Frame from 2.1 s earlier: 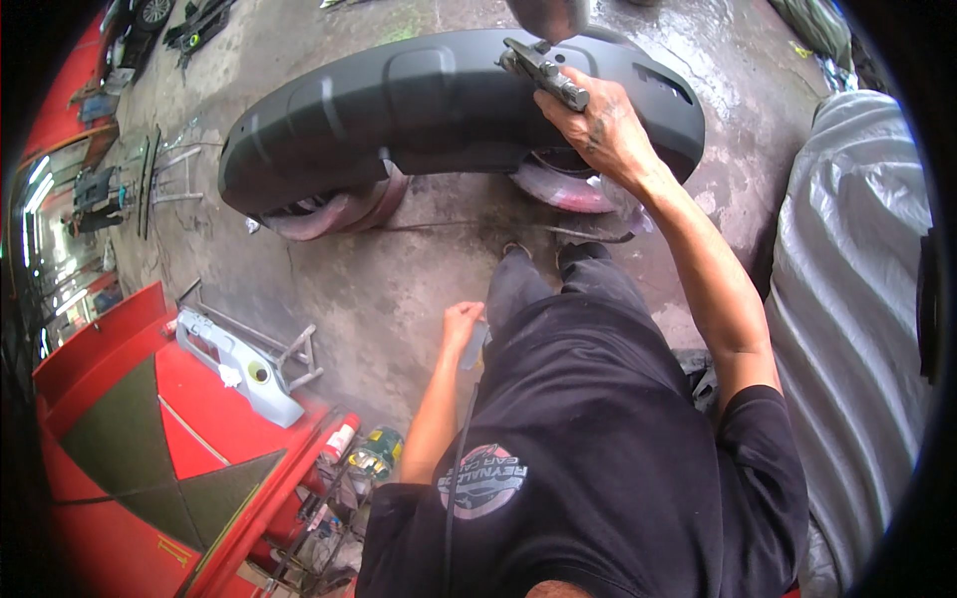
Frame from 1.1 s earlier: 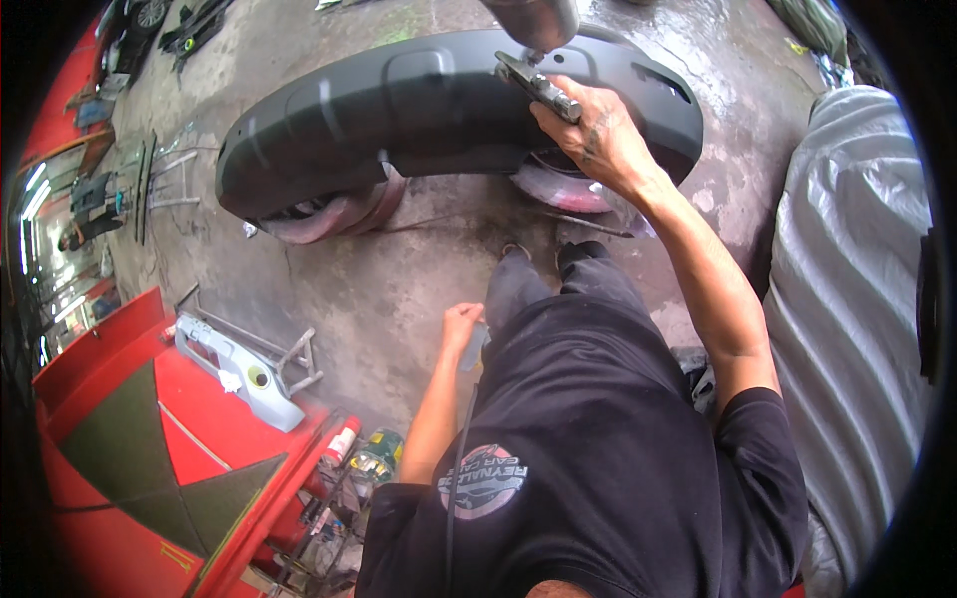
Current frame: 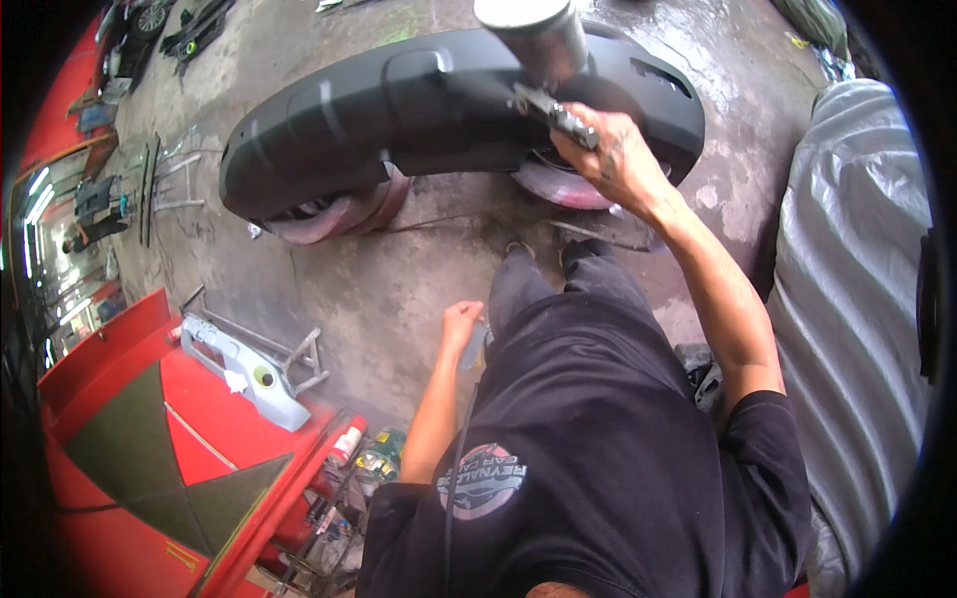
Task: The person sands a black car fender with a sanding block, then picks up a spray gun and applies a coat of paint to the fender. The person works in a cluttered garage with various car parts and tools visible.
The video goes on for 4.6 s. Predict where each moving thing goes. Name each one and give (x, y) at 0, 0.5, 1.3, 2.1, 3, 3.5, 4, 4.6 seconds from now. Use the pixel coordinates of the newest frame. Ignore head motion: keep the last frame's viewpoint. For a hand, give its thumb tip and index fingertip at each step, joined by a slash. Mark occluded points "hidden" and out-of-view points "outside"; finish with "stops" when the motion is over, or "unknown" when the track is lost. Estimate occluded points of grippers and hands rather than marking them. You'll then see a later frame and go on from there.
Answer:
metal spray gun with paint cup: (550, 93) (570, 179) (530, 151) (542, 173) (626, 241) (569, 276) (386, 346) (298, 516)
black air hose: (568, 229) (554, 247) (462, 166) (476, 155) (563, 227) (432, 268) (346, 353) (451, 446)
small blue-grey sanding pad: (474, 345) (472, 346) (402, 282) (393, 262) (449, 311) (447, 316) (433, 336) hidden
left hand: (480, 303)/(481, 306) (478, 304)/(480, 309) (419, 245)/(421, 253) (419, 229)/(418, 238) (471, 273)/(469, 278) (460, 280)/(459, 282) (434, 316)/(433, 310) (512, 381)/(518, 360)
right hand: (561, 137)/(566, 131) (583, 224)/(576, 204) (535, 216)/(538, 192) (535, 224)/(549, 195) (613, 284)/(623, 252) (575, 311)/(578, 287) (454, 341)/(455, 319) (340, 473)/(342, 450)

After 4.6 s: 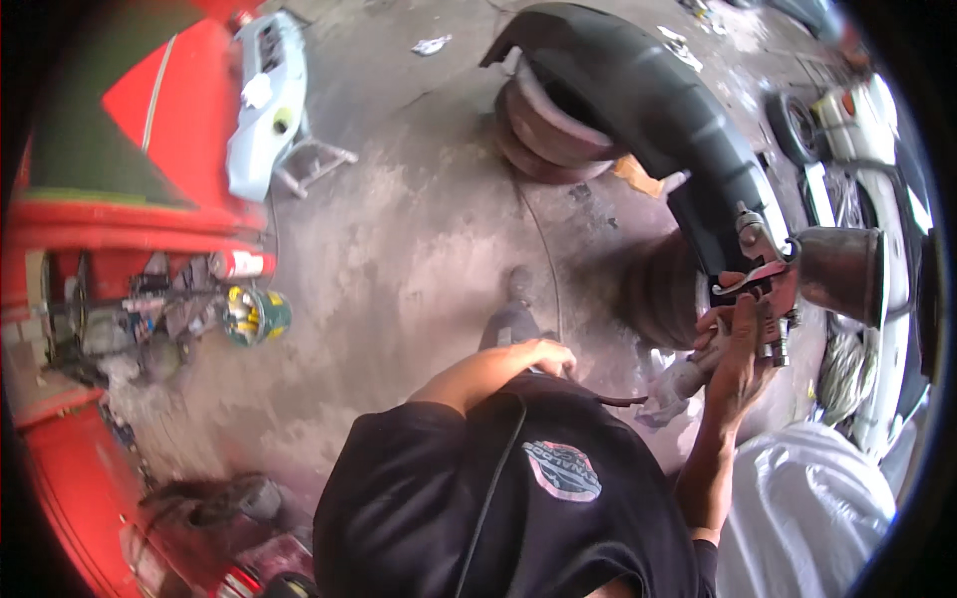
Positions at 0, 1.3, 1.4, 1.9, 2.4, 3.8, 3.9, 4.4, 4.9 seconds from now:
metal spray gun with paint cup: (781, 277) (258, 86) (271, 85) (262, 129) (310, 200) (312, 202) (312, 202) (312, 202) hidden
black air hose: (576, 386) (300, 255) (283, 241) (265, 223) (307, 244) (336, 176) stops
small blue-grey sanding pad: hidden hidden hidden (266, 280) (338, 279) (340, 291) (328, 290) (328, 230) (435, 273)
left hand: (558, 385)/(575, 375) (300, 248)/(302, 237) (299, 254)/(302, 242) (287, 252)/(291, 245) (337, 269)/(337, 265) (347, 269)/(351, 274) (334, 266)/(339, 271) (338, 213)/(341, 223) (463, 254)/(460, 262)
right hand: (750, 297)/(735, 282) (290, 122)/(292, 121) (294, 122)/(298, 116) (291, 152)/(286, 141) (331, 214)/(328, 208) (373, 232)/(376, 224) (377, 228)/(380, 222) (384, 260)/(396, 253) (389, 291)/(414, 289)

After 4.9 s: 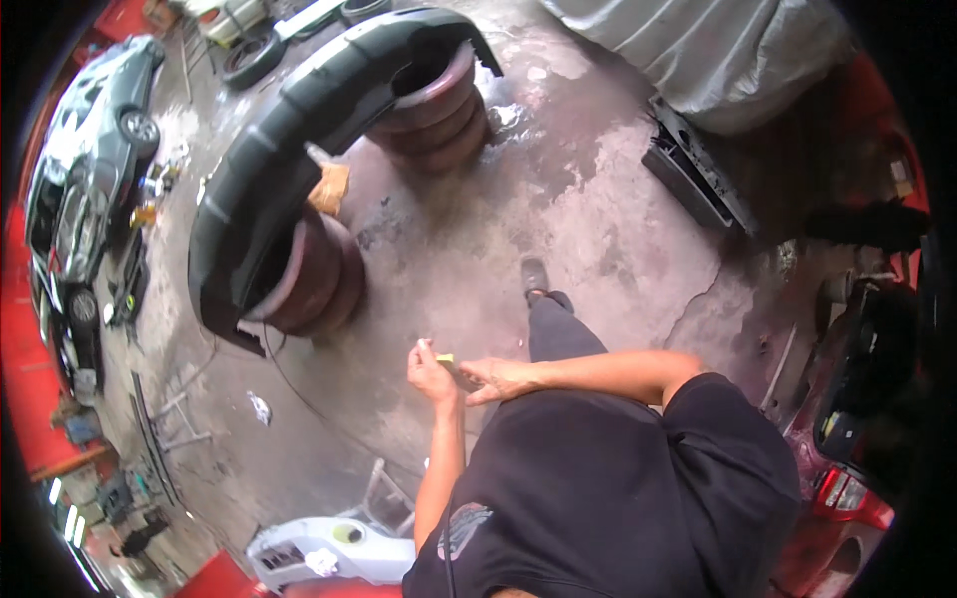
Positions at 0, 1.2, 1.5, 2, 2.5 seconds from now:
small blue-grey sanding pad: (446, 363) (670, 221) (731, 257) (724, 272) (743, 274)
left hand: (419, 340)/(430, 341) (509, 157)/(503, 162) (585, 147)/(578, 152) (627, 132)/(618, 136) (637, 146)/(629, 150)
right hand: (468, 404)/(465, 380) (669, 232)/(665, 234) (728, 253)/(728, 256) (721, 273)/(717, 278) (738, 275)/(737, 276)

